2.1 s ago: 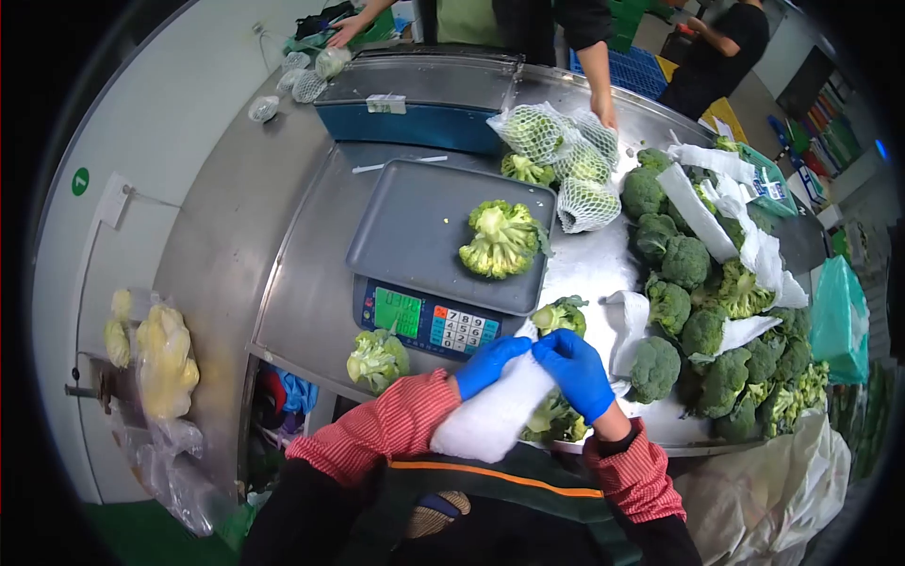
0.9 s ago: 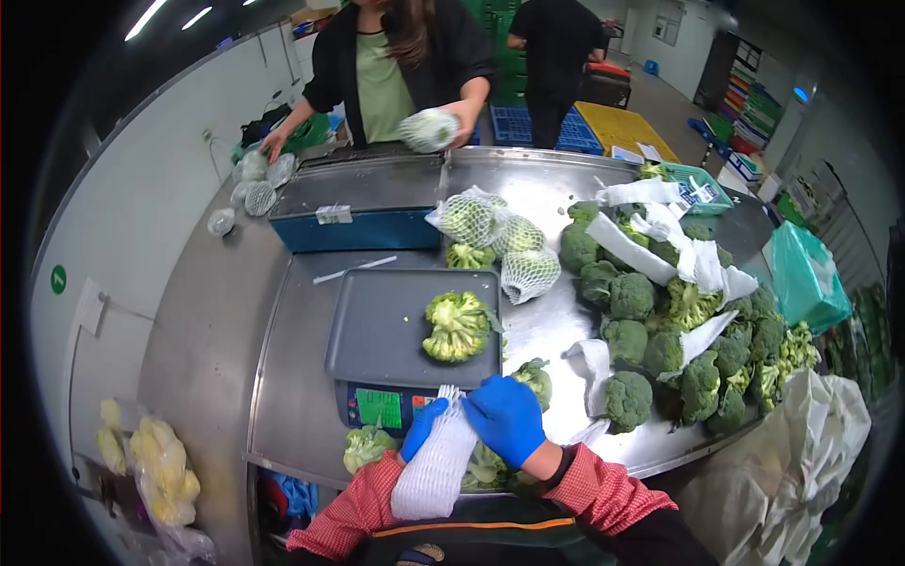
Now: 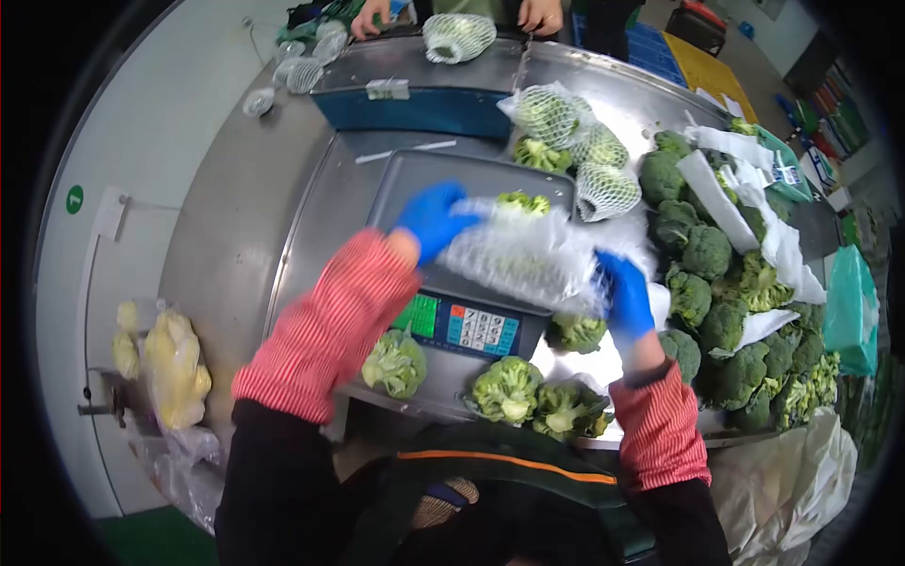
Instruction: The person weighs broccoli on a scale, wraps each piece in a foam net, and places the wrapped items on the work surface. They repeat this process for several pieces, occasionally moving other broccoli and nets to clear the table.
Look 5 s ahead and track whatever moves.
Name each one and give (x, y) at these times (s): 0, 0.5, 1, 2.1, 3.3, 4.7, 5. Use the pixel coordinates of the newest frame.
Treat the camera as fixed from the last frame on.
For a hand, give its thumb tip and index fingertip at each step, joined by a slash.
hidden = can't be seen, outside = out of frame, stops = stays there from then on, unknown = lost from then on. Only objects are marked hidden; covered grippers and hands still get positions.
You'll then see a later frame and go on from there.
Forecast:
broccoli head with pale stalks: (520, 226) (504, 332) (521, 327) (610, 128) (455, 30) stops
white foam net sleeve: (523, 258) (514, 316) (522, 317) (604, 125) (457, 32) stops
green broccoli head: (706, 250) (706, 250) (706, 250) (706, 250) (514, 229) stops
white foam net sleeve: (714, 198) (714, 198) (714, 198) (714, 198) (693, 214) (503, 390) (490, 383)
left hand: (485, 225)/(472, 212) (472, 270)/(504, 278) (476, 321)/(495, 319) (626, 137)/(612, 96) (512, 220)/(488, 190) (507, 322)/(520, 322) (493, 311)/(503, 310)
right hand: (599, 255)/(588, 259) (592, 287)/(565, 287) (547, 332)/(527, 318) (690, 273)/(719, 249) (721, 239)/(721, 232) (543, 322)/(565, 333) (503, 336)/(517, 332)

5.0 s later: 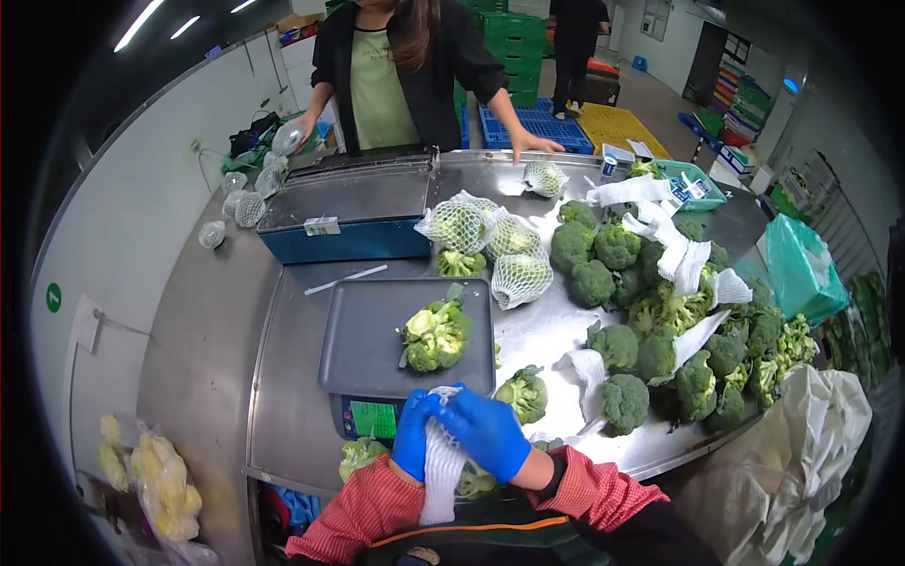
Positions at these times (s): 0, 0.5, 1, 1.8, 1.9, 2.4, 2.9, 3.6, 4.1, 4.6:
green broccoli head: (436, 335) (436, 335) (446, 357) (501, 341) (510, 299) (506, 209) stops
white foam net sleeve: (443, 456) (453, 437) (446, 343) (495, 334) (506, 293) (505, 205) stops
broccoli head with thick stem: (614, 347) (614, 347) (614, 347) (614, 347) (614, 347) (608, 334) (495, 350) (431, 354) stops
white foam net sleeve: (585, 376) (585, 376) (585, 376) (585, 376) (585, 376) (585, 376) (585, 376) (570, 379) (577, 361) (539, 433)
left hand: (432, 399)/(440, 397) (439, 412)/(450, 410) (405, 311)/(431, 329) (493, 326)/(487, 304) (504, 279)/(498, 265) (509, 203)/(482, 184) (501, 326)/(508, 305) (507, 466)/(509, 459) (486, 454)/(491, 448) (533, 398)/(525, 378)
right hand: (439, 414)/(451, 410) (482, 406)/(463, 394) (487, 309)/(475, 325) (543, 334)/(518, 351) (563, 334)/(561, 341) (614, 346)/(620, 317) (516, 328)/(508, 329) (565, 380)/(579, 361) (572, 363)/(590, 350) (544, 391)/(534, 395)

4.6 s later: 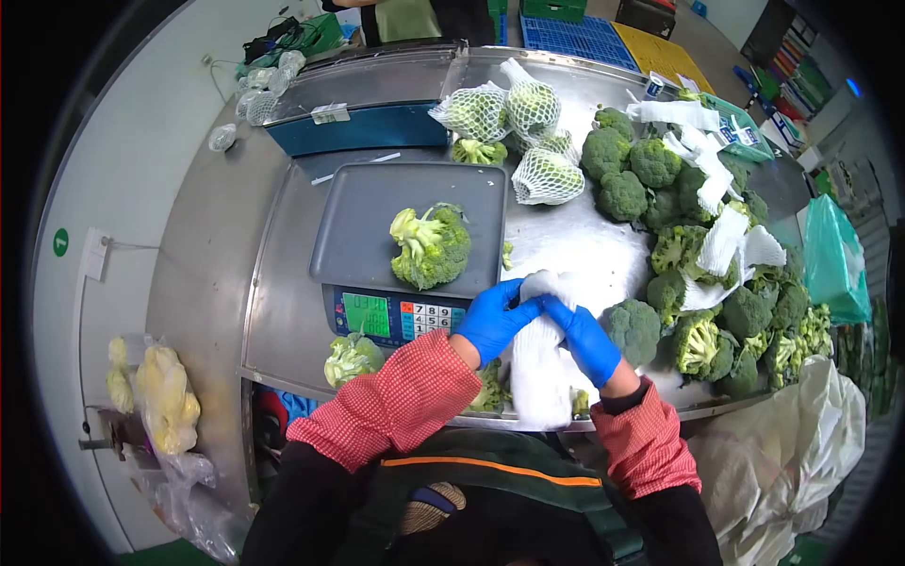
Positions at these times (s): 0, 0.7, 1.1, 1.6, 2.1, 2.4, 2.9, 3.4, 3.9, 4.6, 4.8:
broccoli head with thick stem: (431, 245) (431, 245) (431, 245) (431, 245) (437, 323) (456, 401) (471, 245) (539, 105) (526, 82) stops
white foam net sleeve: (540, 351) (480, 367) (425, 407) (439, 275) (443, 308) (453, 392) (468, 239) (539, 102) (527, 81) stops
light green broccoli head: (655, 161) (655, 161) (655, 161) (655, 161) (655, 161) (655, 161) (655, 161) (652, 152) (652, 162) (457, 218) (434, 229)
left hand: (538, 308)/(532, 283) (481, 339)/(502, 335) (419, 318)/(455, 311) (377, 268)/(375, 259) (388, 262)/(431, 271) (402, 330)/(429, 330) (462, 238)/(454, 203) (546, 85)/(529, 73) (583, 120)/(579, 113) (451, 196)/(454, 190) (421, 209)/(408, 190)
right hand: (551, 301)/(539, 304) (510, 298)/(511, 292) (446, 380)/(442, 374) (497, 247)/(489, 245) (503, 260)/(481, 269) (472, 374)/(456, 362) (522, 238)/(491, 238) (650, 155)/(665, 137) (651, 167)/(664, 151) (641, 250)/(658, 229) (683, 291)/(697, 286)

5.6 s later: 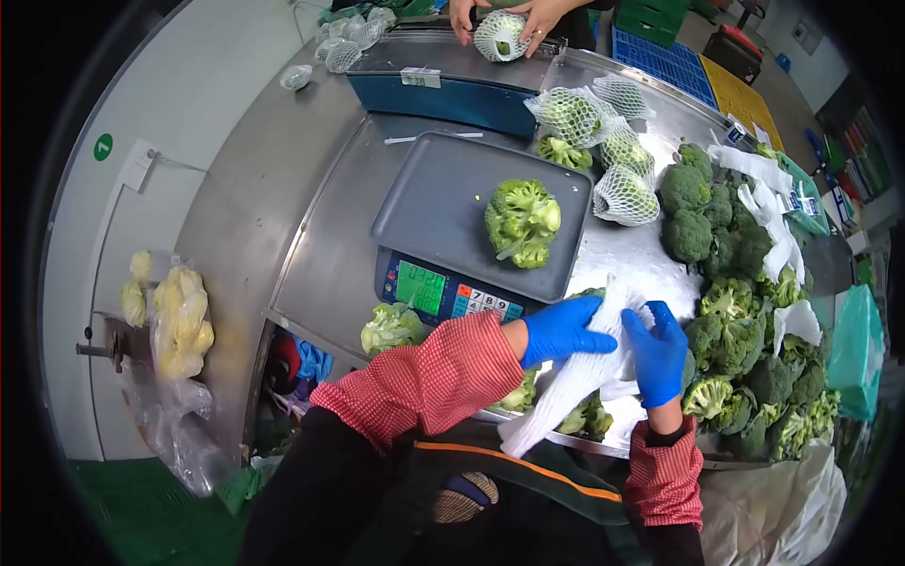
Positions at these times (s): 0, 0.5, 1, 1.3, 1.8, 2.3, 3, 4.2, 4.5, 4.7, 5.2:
light green broccoli head: (522, 222) (522, 222) (522, 222) (522, 222) (516, 252) (539, 337) (658, 129) (659, 142) stops
white foam net sleeve: (573, 375) (529, 388) (513, 397) (572, 345) (526, 239) (538, 328) (656, 127) (659, 142) stops
round broccoli head: (684, 190) (684, 190) (684, 190) (684, 190) (684, 190) (684, 190) (684, 190) (680, 208) (577, 192) (522, 205) (556, 224)
white foam net sleeve: hidden hidden hidden hidden hidden (786, 253) (786, 253) (786, 253) (786, 253) (789, 254) (641, 328)
flat white foam net sleeve: hidden hidden hidden hidden hidden hidden hidden hidden (806, 234) (788, 228) (651, 262)
small dark broccoli head: (686, 235) (686, 235) (686, 235) (686, 235) (686, 235) (686, 235) (686, 235) (666, 264) (662, 279) stops
left hand: (610, 337)/(615, 314) (565, 328)/(578, 333) (545, 310)/(562, 311) (536, 345)/(544, 335) (491, 181)/(517, 211) (518, 279)/(536, 274) (673, 135)/(663, 112) (679, 188)/(674, 165) (568, 178)/(573, 153) (501, 204)/(503, 173) (634, 319)/(631, 306)
right hand: (627, 319)/(634, 303) (588, 334)/(589, 330) (540, 396)/(530, 383) (619, 302)/(604, 291) (590, 242)/(561, 238) (574, 320)/(550, 307) (693, 244)/(710, 235) (697, 248)/(696, 249) (755, 286)/(788, 269) (775, 279)/(782, 269) (662, 303)/(665, 286)

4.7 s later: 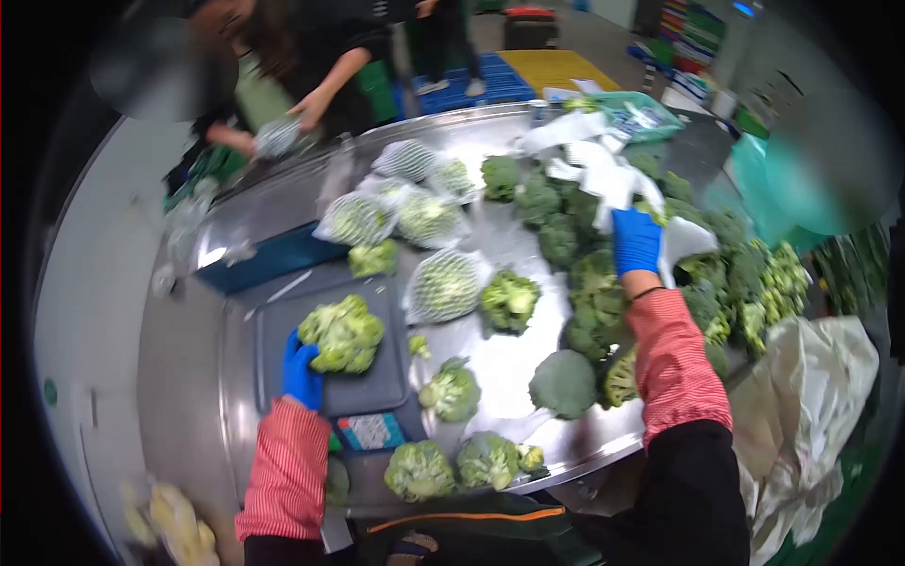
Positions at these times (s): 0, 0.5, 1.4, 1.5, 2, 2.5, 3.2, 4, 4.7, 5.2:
round broccoli head: (341, 334) (344, 353) (344, 353) (344, 353) (344, 353) (344, 353) (375, 426) (426, 460) (414, 232) (455, 219)
white foam net sleeve: (618, 195) (453, 399) (378, 481) (365, 480) (388, 482) (407, 493) (385, 406) (425, 456) (416, 236) (455, 216)
flat white foam net sleeve: (601, 173) (476, 312) stops
left hand: (315, 349)/(308, 321) (440, 397)/(439, 383) (408, 412)/(413, 407) (401, 416)/(404, 416) (384, 413)/(406, 407) (385, 432)/(396, 430) (315, 384)/(356, 383) (356, 430)/(389, 417) (402, 236)/(395, 220) (464, 237)/(449, 194)
right hand: (618, 230)/(619, 215) (457, 369)/(451, 352) (422, 415)/(422, 415) (412, 429)/(412, 432) (407, 453)/(415, 443) (422, 477)/(408, 462) (423, 359)/(405, 370) (447, 424)/(426, 431) (460, 305)/(450, 323) (617, 308)/(654, 280)

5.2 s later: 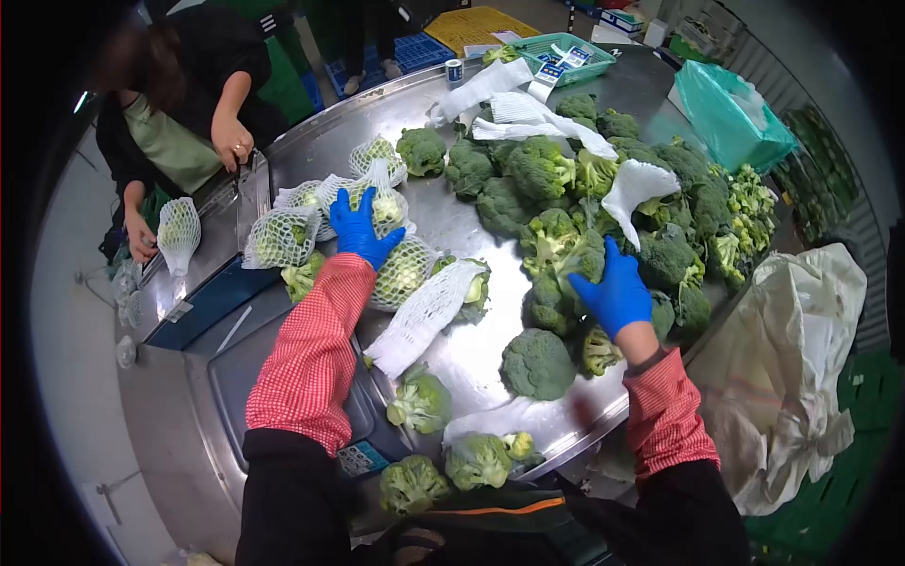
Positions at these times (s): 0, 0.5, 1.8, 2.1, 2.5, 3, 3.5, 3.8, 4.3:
round broccoli head: (379, 212) (350, 207) stops
white foam net sleeve: (379, 208) (350, 206) stops
large broccoli head: (568, 283) (503, 333) (307, 396) stops
wide white foam net sleeve: (636, 190) (636, 190) (501, 459) (476, 465) (437, 481) (421, 503) (406, 503) (435, 491) (488, 476)
left hand: (391, 232)/(364, 188) (418, 301)/(400, 255) (495, 446)/(490, 434) (432, 440)/(451, 434) (388, 472)/(402, 463) (401, 470)/(420, 462) (399, 451)/(427, 447) (419, 432)/(451, 429) (549, 410)/(546, 388)
right hand: (578, 278)/(616, 237) (551, 324)/(528, 310) (489, 418)/(490, 402) (457, 436)/(461, 427) (391, 472)/(390, 464) (417, 482)/(418, 479) (433, 454)/(436, 451) (446, 461)/(440, 459) (621, 324)/(625, 319)

